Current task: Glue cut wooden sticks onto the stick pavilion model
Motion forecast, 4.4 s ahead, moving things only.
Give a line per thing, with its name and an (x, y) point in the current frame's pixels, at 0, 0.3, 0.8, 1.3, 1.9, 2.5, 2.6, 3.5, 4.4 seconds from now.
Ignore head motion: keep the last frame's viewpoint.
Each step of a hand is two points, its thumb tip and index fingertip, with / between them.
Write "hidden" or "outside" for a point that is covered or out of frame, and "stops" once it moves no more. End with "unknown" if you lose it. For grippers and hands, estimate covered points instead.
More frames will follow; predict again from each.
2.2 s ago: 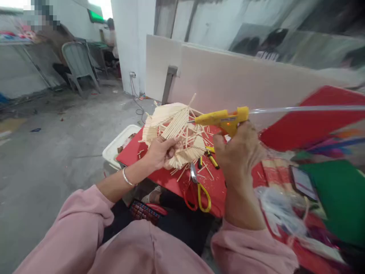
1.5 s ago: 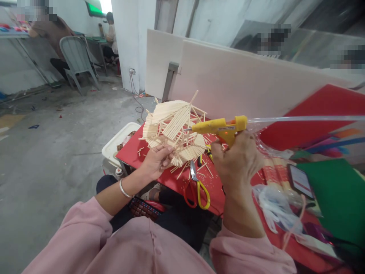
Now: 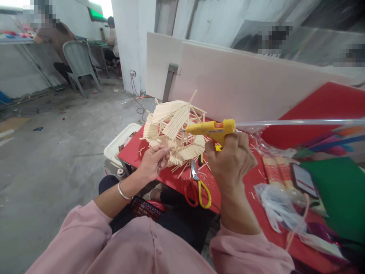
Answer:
yellow hot glue gun: (216, 129) (217, 129) (227, 122) (225, 118) (252, 140) (249, 153) (248, 153) (223, 178) (226, 182)
thin wooden stick: (176, 142) (177, 142) (180, 134) (182, 132) (183, 138) (185, 141) (185, 141) (184, 137) (182, 133)
left hand: (173, 147)/(167, 153) (176, 146)/(169, 153) (180, 141)/(172, 148) (182, 136)/(173, 144) (179, 133)/(177, 140) (179, 132)/(176, 137) (179, 132)/(176, 136) (180, 130)/(176, 134) (178, 134)/(175, 139)
right hand: (211, 140)/(222, 132) (213, 140)/(224, 133) (218, 132)/(230, 126) (217, 129)/(229, 123) (231, 148)/(246, 148) (232, 158)/(242, 162) (232, 158)/(242, 162) (221, 184)/(224, 185) (184, 140)/(183, 125)

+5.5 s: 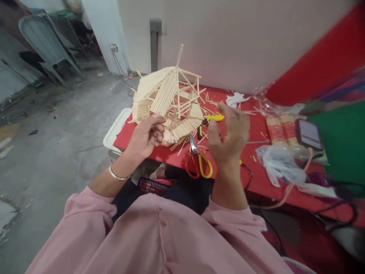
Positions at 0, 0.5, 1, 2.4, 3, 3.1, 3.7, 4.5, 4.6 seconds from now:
thin wooden stick: hidden hidden (175, 144) (186, 147) (175, 117) (174, 116) (172, 110) stops
left hand: (160, 114)/(162, 122) (176, 156)/(178, 156) (169, 150)/(168, 149) (188, 155)/(183, 154) (178, 121)/(174, 131) (177, 118)/(172, 129) (173, 115)/(168, 126) (172, 112)/(169, 123) (172, 113)/(168, 122)
right hand: (214, 122)/(216, 103) (195, 164)/(197, 156) (195, 164)/(196, 156) (188, 137)/(186, 143) (175, 110)/(177, 106) (177, 109)/(176, 104) (176, 110)/(173, 103) stops

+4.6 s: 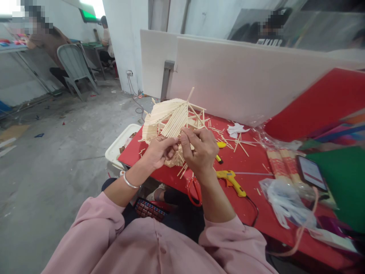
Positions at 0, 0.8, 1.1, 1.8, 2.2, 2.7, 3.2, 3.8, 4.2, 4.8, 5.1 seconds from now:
scissors with red and yellow handles: (193, 184) (193, 184) (198, 180) (238, 197) (228, 197) (206, 212) (209, 217) (206, 217) (204, 218) (207, 226) (208, 224)
thin wooden stick: (181, 133) (185, 172) (193, 182) (204, 192) (204, 198) (199, 188) (199, 190) (193, 194) (193, 191) (195, 197) (193, 194)
left hand: (181, 137)/(176, 145) (182, 182)/(180, 187) (196, 191)/(194, 192) (208, 202)/(201, 203) (211, 203)/(206, 199) (205, 198)/(201, 200) (201, 199)/(201, 206) (194, 196)/(200, 195) (191, 194)/(196, 193) (195, 201)/(200, 198) (193, 197)/(194, 191)
right hand: (184, 136)/(181, 128) (219, 177)/(214, 168) (197, 195)/(204, 183) (215, 200)/(226, 179) (211, 197)/(217, 176) (192, 211)/(198, 193) (192, 214)/(196, 194) (191, 212)/(192, 195) (190, 212)/(190, 197) (188, 213)/(188, 196) (190, 209)/(188, 195)

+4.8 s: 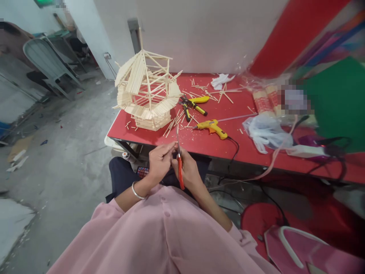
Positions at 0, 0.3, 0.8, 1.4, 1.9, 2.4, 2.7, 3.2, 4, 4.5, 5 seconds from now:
yellow hot glue gun: (212, 127) (212, 127) (212, 127) (212, 127) (212, 127) (212, 127) (212, 127) (212, 127) (230, 110) (207, 94) (195, 91)
scissors with red and yellow handles: (179, 158) (181, 157) (177, 156) (178, 155) (176, 154) (175, 154) (175, 154) (181, 131) stops
thin wooden stick: (174, 145) (173, 144) (170, 140) (172, 141) (169, 139) (168, 142) (168, 140) (164, 127) (147, 94) stops
left hand: (174, 148)/(179, 144) (173, 145)/(174, 141) (172, 145)/(171, 141) (171, 147)/(173, 142) (169, 145)/(170, 140) (170, 144)/(171, 143) (169, 143)/(169, 141) (165, 130)/(161, 133) (147, 96)/(144, 106) (147, 92)/(145, 104) (146, 91)/(144, 102)
right hand: (171, 159)/(172, 149) (174, 157)/(173, 149) (166, 161)/(172, 145) (169, 159)/(170, 149) (165, 163)/(171, 145) (165, 159)/(169, 146) (166, 156)/(168, 148) (184, 135)/(187, 133) (225, 122)/(231, 125) (200, 112)/(210, 112) (190, 109)/(199, 108)

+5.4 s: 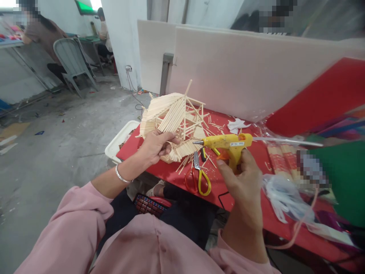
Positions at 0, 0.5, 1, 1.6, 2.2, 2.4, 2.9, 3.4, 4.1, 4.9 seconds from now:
yellow hot glue gun: (230, 144) (231, 135) (232, 164) (234, 187) stops
scissors with red and yellow handles: (198, 173) (198, 173) (198, 173) (198, 170) (212, 197) (210, 212) (200, 210) (197, 212) (199, 207) (199, 176)
thin wooden stick: (180, 139) (180, 137) (183, 165) (188, 174) (188, 176) (191, 183) (183, 186) (181, 188) (192, 186) (188, 162)
left hand: (177, 133)/(174, 140) (177, 134)/(173, 142) (183, 175)/(177, 177) (190, 182)/(184, 183) (187, 185)/(182, 181) (190, 190)/(188, 188) (187, 191)/(190, 193) (183, 191)/(186, 199) (195, 188)/(195, 189) (192, 167)/(183, 169)
right hand: (218, 159)/(228, 159) (223, 147)/(225, 149) unknown

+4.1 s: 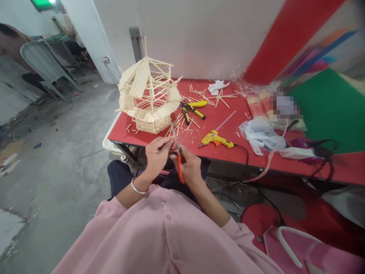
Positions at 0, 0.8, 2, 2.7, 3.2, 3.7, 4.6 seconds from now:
yellow hot glue gun: (214, 139) (214, 139) (214, 139) (214, 139) (214, 139) (212, 139) (205, 70)
scissors with red and yellow handles: (179, 152) (171, 124) stops
thin wooden stick: (172, 139) (163, 119) (150, 93) (149, 92) (148, 92) (148, 96) (149, 96)
left hand: (174, 140)/(175, 141) (165, 120)/(162, 128) (148, 95)/(148, 101) (149, 94)/(148, 102) (150, 94)/(147, 103) (147, 96)/(144, 101) (151, 95)/(145, 104)
right hand: (170, 155)/(172, 145) (177, 122)/(175, 122) (151, 94)/(150, 87) (152, 95)/(150, 86) (153, 95)/(152, 86) (220, 140)/(221, 140) (201, 94)/(207, 88)

